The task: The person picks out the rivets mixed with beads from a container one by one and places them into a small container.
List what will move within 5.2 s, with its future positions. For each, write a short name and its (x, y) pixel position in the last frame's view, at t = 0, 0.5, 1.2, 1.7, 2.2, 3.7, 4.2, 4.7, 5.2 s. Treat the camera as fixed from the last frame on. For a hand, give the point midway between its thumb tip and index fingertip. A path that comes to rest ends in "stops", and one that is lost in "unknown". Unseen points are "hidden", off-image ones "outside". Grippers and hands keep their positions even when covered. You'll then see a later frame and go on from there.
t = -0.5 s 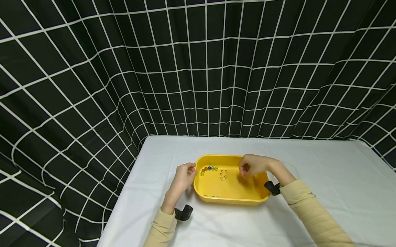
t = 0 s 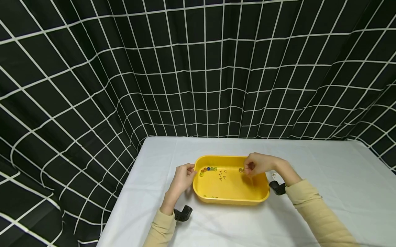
small metal rivet: (247, 174) (253, 173) (261, 172) (268, 173) (273, 175) hidden hidden hidden hidden
right hand: (253, 176) (259, 175) (267, 173) (274, 174) (279, 174) (268, 170) (260, 169) (251, 170) (245, 172)

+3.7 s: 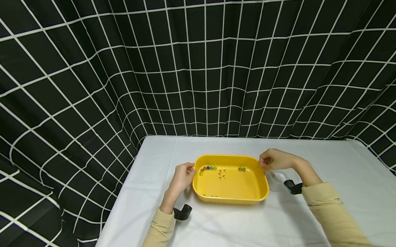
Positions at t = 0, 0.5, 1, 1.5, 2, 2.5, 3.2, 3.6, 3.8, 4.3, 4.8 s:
right hand: (267, 170) (259, 168) (251, 170) (245, 172) (240, 173) (236, 175) (231, 177) (230, 177) stops

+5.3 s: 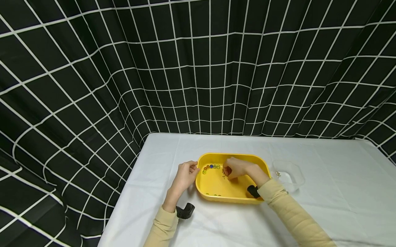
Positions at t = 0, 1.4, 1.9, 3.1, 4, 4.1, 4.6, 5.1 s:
small metal rivet: (227, 178) (232, 179) (235, 179) (245, 172) (251, 171) (252, 171) (254, 170) (258, 168)
right hand: (233, 177) (237, 178) (241, 177) (251, 172) (259, 170) (259, 170) (261, 169) (265, 168)

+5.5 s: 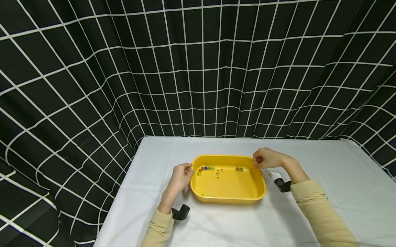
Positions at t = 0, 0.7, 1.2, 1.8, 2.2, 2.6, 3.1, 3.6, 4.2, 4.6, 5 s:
small metal rivet: (256, 167) (262, 169) (267, 169) (270, 169) (271, 169) hidden hidden hidden hidden hidden hidden
right hand: (261, 167) (269, 168) (272, 168) (276, 168) (277, 169) (276, 169) (273, 167) (262, 165) (250, 165) (243, 168) (237, 171)

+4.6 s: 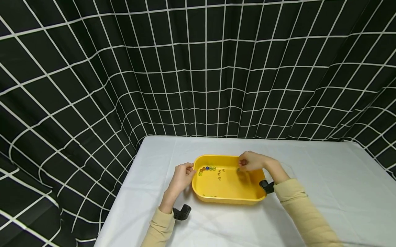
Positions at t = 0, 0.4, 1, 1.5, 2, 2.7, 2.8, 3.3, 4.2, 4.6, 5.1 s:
right hand: (245, 169) (239, 172) (231, 173) (227, 175) (223, 176) (222, 178) (222, 179) (223, 179) (223, 180) (224, 180) (229, 178)

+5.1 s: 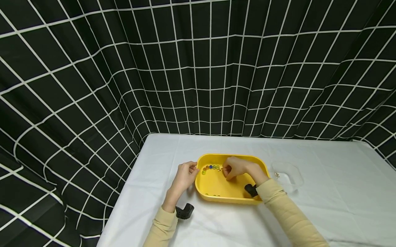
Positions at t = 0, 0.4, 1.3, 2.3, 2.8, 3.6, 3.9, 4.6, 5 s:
small metal rivet: (227, 179) (232, 176) (243, 171) (255, 167) (263, 167) (274, 168) (278, 170) hidden hidden
right hand: (232, 177) (238, 175) (249, 169) (260, 167) (268, 166) (279, 167) (283, 170) (281, 169) (274, 166)

